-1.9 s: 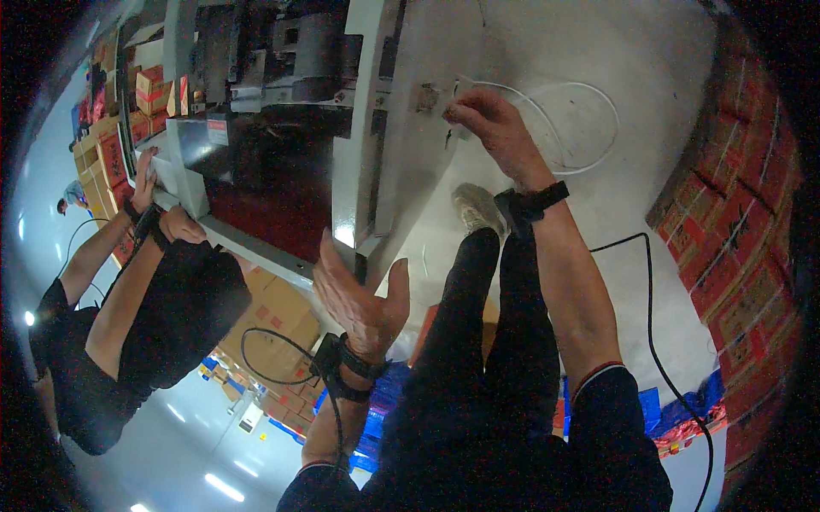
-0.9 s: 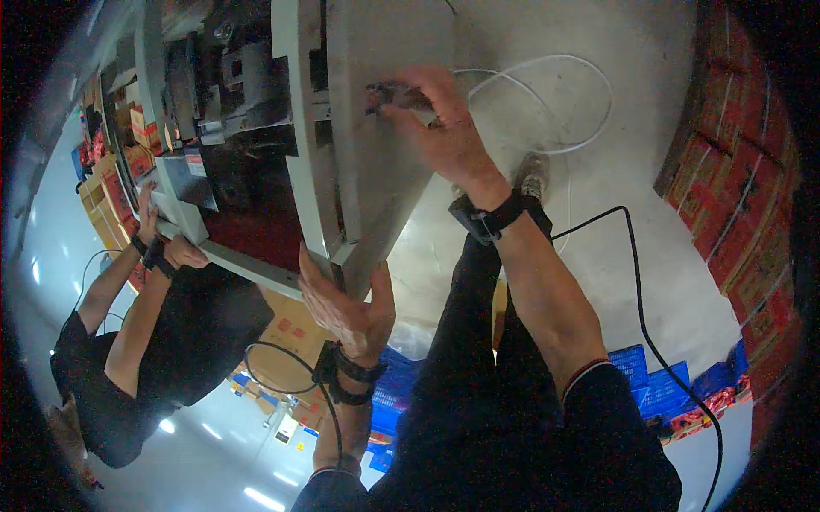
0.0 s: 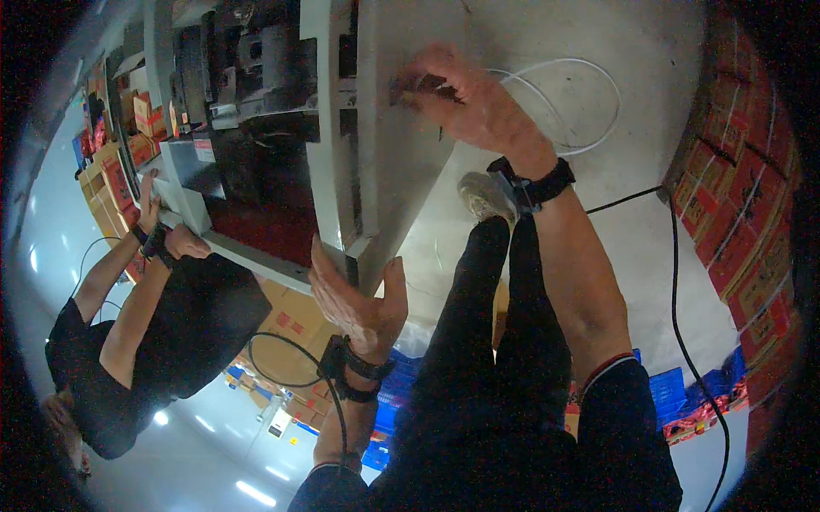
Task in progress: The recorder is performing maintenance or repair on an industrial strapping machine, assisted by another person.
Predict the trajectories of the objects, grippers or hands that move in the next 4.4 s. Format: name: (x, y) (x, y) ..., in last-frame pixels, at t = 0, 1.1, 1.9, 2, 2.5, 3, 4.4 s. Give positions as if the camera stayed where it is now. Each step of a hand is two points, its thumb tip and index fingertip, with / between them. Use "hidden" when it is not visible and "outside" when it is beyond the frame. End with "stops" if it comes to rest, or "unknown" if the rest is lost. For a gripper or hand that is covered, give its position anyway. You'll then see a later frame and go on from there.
white plastic strapping band: (515, 76) (527, 33) (470, 109) (468, 109) (468, 134) (482, 154) (432, 100)
left hand: (385, 256)/(314, 236) (399, 249)/(320, 226) (398, 219)/(335, 194) (395, 214)/(335, 187) (387, 208)/(407, 202) (431, 250)/(430, 261) (434, 122)/(431, 117)
right hand: (414, 98)/(411, 75) (428, 85)/(424, 71) (515, 135)/(512, 135) (511, 149)/(508, 146) (503, 228)/(503, 222) (529, 224)/(527, 222) (492, 121)/(488, 120)

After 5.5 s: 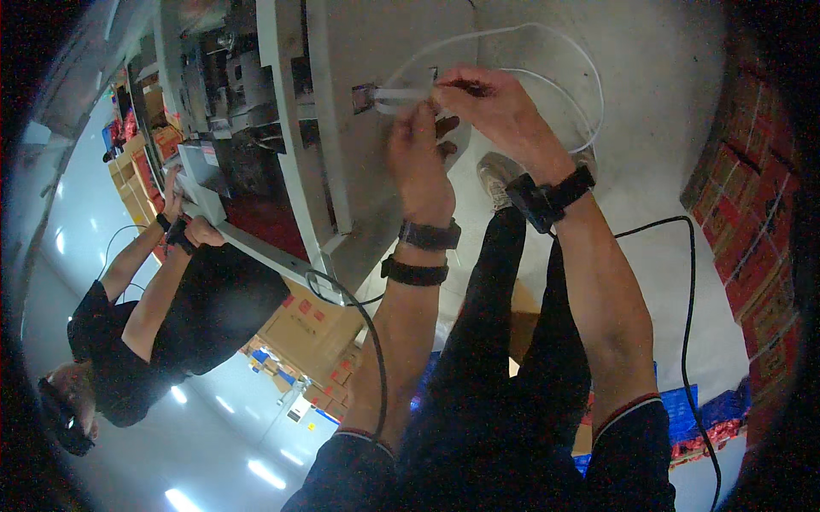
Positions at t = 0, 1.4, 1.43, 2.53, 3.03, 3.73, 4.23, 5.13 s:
white plastic strapping band: (404, 95) (424, 83) (425, 82) (441, 78) (427, 86) (412, 95) (388, 105) (395, 93)
left hand: (429, 111)/(433, 103) (449, 98)/(459, 89) (445, 95)/(458, 88) (439, 99)/(462, 91) (426, 106)/(454, 97) (412, 114)/(442, 106) (401, 124)/(428, 108) (408, 106)/(434, 100)
right hand: (439, 96)/(437, 93) (430, 63)/(429, 57) (432, 62)/(428, 57) (480, 78)/(478, 78) (467, 90)/(465, 86) (455, 97)/(454, 97) (424, 105)/(422, 99) (413, 84)/(412, 71)

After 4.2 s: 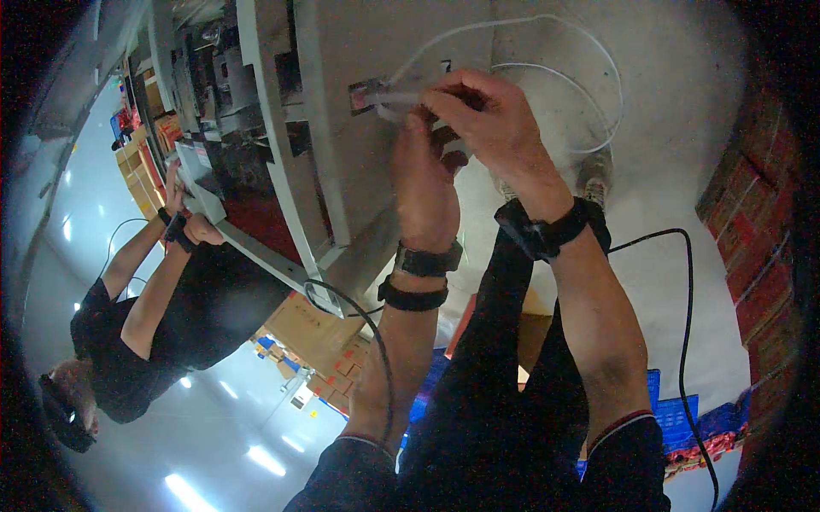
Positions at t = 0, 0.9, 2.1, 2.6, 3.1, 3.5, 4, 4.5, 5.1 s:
white plastic strapping band: (396, 99) (393, 88) (420, 93) (418, 89) (416, 91) (418, 92) (415, 89) (413, 89) (441, 94)
left hand: (409, 120)/(439, 103) (418, 100)/(445, 95) (458, 98)/(474, 93) (464, 99)/(478, 97) stops
right hand: (434, 100)/(433, 93) (423, 77)/(422, 63) (487, 83)/(480, 76) (472, 84)/(470, 80) (470, 84)/(473, 83) (474, 84)/(474, 82) (471, 77)/(474, 77) (455, 71)/(456, 71) (456, 43)/(459, 56)

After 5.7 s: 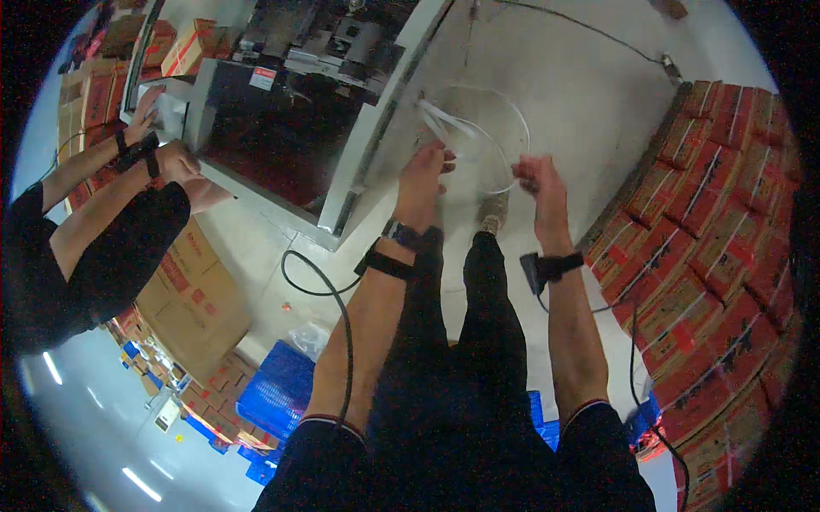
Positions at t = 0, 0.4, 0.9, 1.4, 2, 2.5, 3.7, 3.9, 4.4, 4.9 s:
white plastic strapping band: (451, 125) (458, 121) (449, 119) (449, 119) (449, 119) (449, 119) (451, 105) (437, 108) (426, 107) (428, 107)
left hand: (441, 150)/(446, 145) (448, 214)/(449, 203) (414, 254)/(417, 248) (393, 253)/(396, 249) (392, 257)/(396, 252) (395, 266)/(398, 261) (430, 330)/(432, 324) (431, 331)/(433, 325) (433, 334)/(434, 328) (440, 334)/(441, 328)
right hand: (544, 158)/(518, 162) (518, 202)/(501, 208) (553, 207)/(542, 214) (557, 211)/(547, 218) (558, 226)/(549, 232) (554, 214)/(548, 219) (504, 81)/(504, 80) (486, 81)/(485, 78) (475, 78)/(474, 75) (462, 70)/(461, 67)

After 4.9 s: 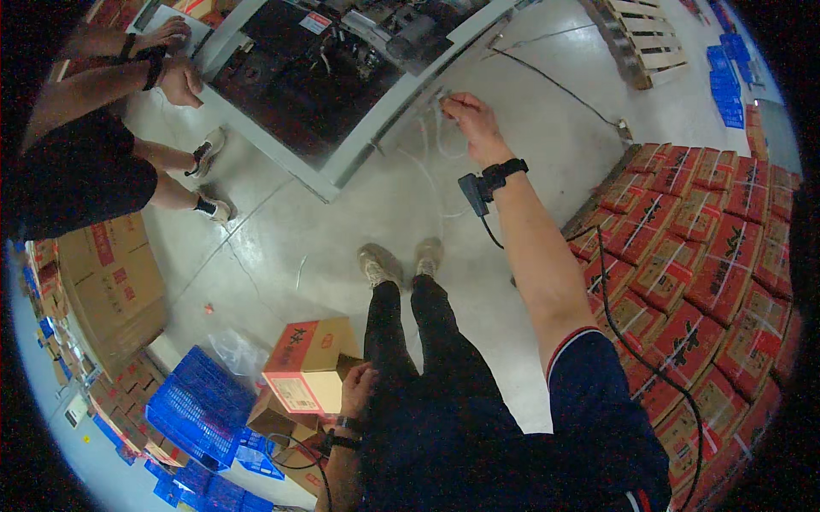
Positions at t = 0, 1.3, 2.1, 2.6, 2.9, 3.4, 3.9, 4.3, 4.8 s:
left hand: (367, 372)/(367, 367) (371, 368)/(370, 361) (372, 364)/(372, 357) (369, 366)/(368, 359) (367, 364)/(366, 360) (366, 363)/(365, 358) (366, 359)/(365, 354) (366, 358)/(365, 353) (357, 341)/(359, 335)
right hand: (442, 105)/(440, 101) (437, 102)/(436, 96) (445, 101)/(443, 95) (439, 104)/(436, 101) (438, 107)/(434, 104) (435, 100)/(432, 101) (438, 104)/(436, 105) (444, 103)/(440, 101) (520, 167)/(504, 174)

